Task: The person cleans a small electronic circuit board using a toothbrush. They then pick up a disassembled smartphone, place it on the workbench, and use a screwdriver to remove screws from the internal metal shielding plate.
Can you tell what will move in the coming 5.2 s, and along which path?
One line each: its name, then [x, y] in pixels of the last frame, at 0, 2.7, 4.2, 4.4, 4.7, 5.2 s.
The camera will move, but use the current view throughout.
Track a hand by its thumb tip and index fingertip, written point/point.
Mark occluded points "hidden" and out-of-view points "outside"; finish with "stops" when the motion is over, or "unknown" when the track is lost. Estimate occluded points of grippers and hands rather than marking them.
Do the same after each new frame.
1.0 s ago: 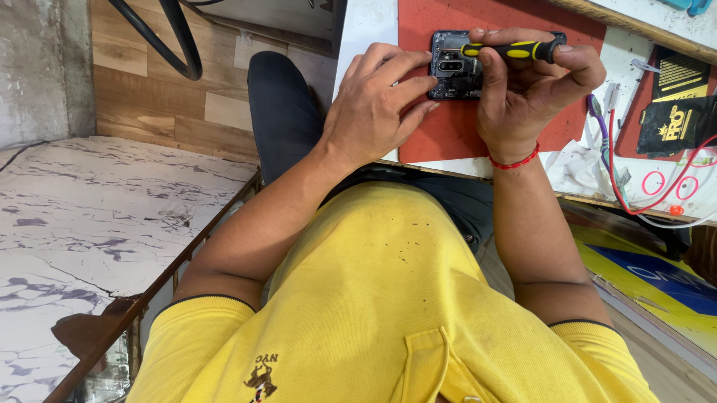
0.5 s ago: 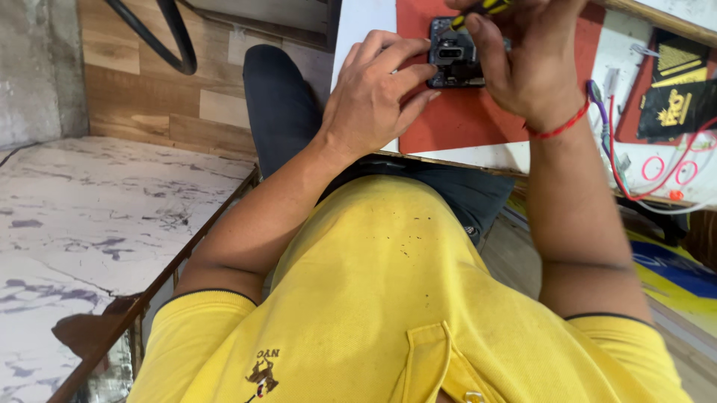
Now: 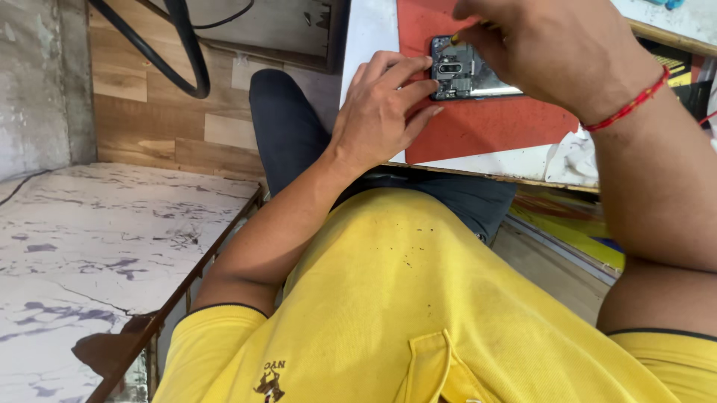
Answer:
yellow and black screwdriver: [462, 37] [486, 1] hidden hidden hidden [525, 91]
left hand: [436, 112]/[432, 87] [434, 110]/[431, 88] [427, 111]/[423, 89] [423, 105]/[421, 86] [409, 98]/[420, 85] [412, 95]/[419, 84]
right hand: [469, 38]/[485, 18] outside unknown

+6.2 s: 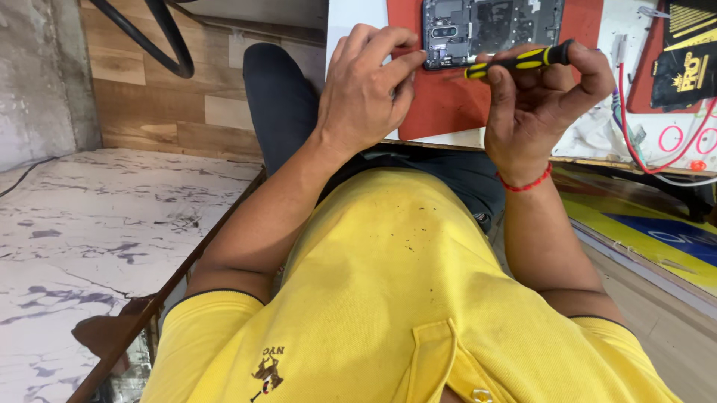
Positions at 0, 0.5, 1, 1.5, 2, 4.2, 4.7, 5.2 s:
yellow and black screwdriver: [506, 64] [488, 62] [472, 68] [451, 56] [478, 51] hidden hidden hidden
left hand: [409, 77]/[423, 56] [412, 80]/[423, 56] [410, 79]/[423, 55] [407, 79]/[420, 56] [413, 81]/[423, 61] [418, 90]/[421, 73] stops
right hand: [495, 70]/[565, 51] [472, 65]/[529, 63] [455, 64]/[494, 63] [462, 62]/[472, 40] [467, 58]/[472, 41] unknown

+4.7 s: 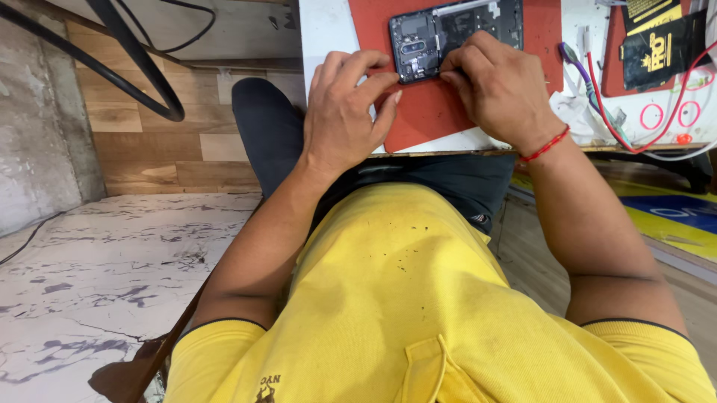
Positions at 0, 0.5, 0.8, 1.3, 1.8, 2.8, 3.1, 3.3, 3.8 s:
yellow and black screwdriver: hidden hidden hidden hidden hidden [598, 74] [588, 55] [582, 43] [578, 28]
opened black smartphone: [456, 36] [456, 36] [456, 36] [456, 36] [456, 45] [426, 72] stops
left hand: [396, 96]/[393, 79] [395, 96]/[392, 79] [397, 97]/[395, 79] [394, 99]/[389, 81] [405, 105]/[386, 33] [398, 120]/[385, 61] [397, 121]/[383, 65] [396, 120]/[382, 64] [398, 117]/[385, 57]
right hand: [447, 72]/[452, 69] [452, 63]/[455, 61] [449, 46]/[453, 46] [507, 18]/[508, 14] [542, 42]/[542, 46] [506, 50]/[498, 52] [517, 44]/[514, 33] [605, 7]/outside [562, 28]/[632, 22]

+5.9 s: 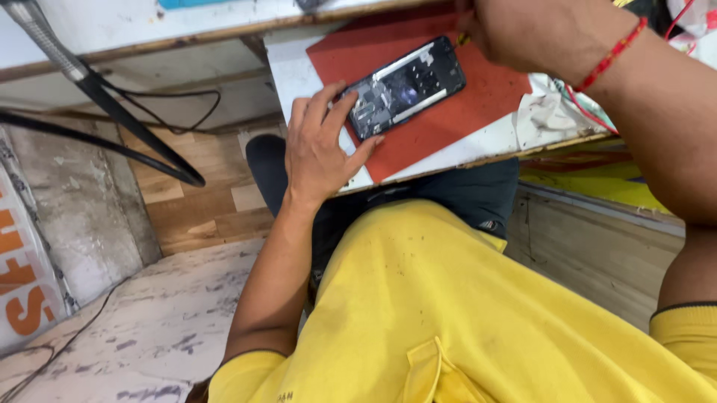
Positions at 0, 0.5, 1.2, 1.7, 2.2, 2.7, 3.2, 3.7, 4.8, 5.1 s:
yellow and black screwdriver: [466, 36] hidden hidden hidden hidden hidden hidden hidden [539, 18] [513, 36]

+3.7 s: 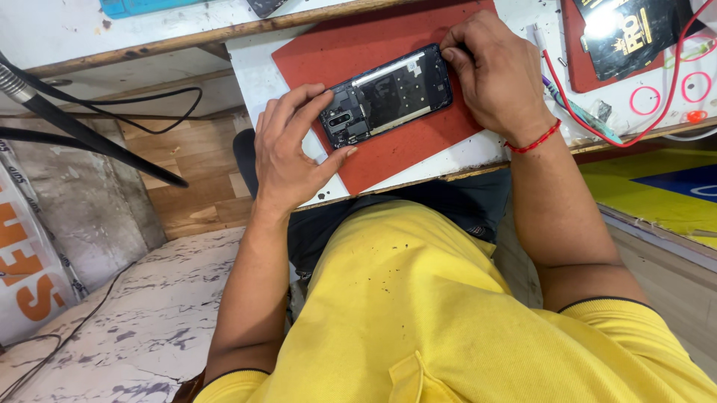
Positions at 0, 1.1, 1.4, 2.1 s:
yellow and black screwdriver: hidden [535, 21] [505, 42] [493, 46]
right hand: [454, 51]/[454, 53] [518, 21]/[516, 5] [503, 31]/[543, 11] [478, 46]/[529, 41]

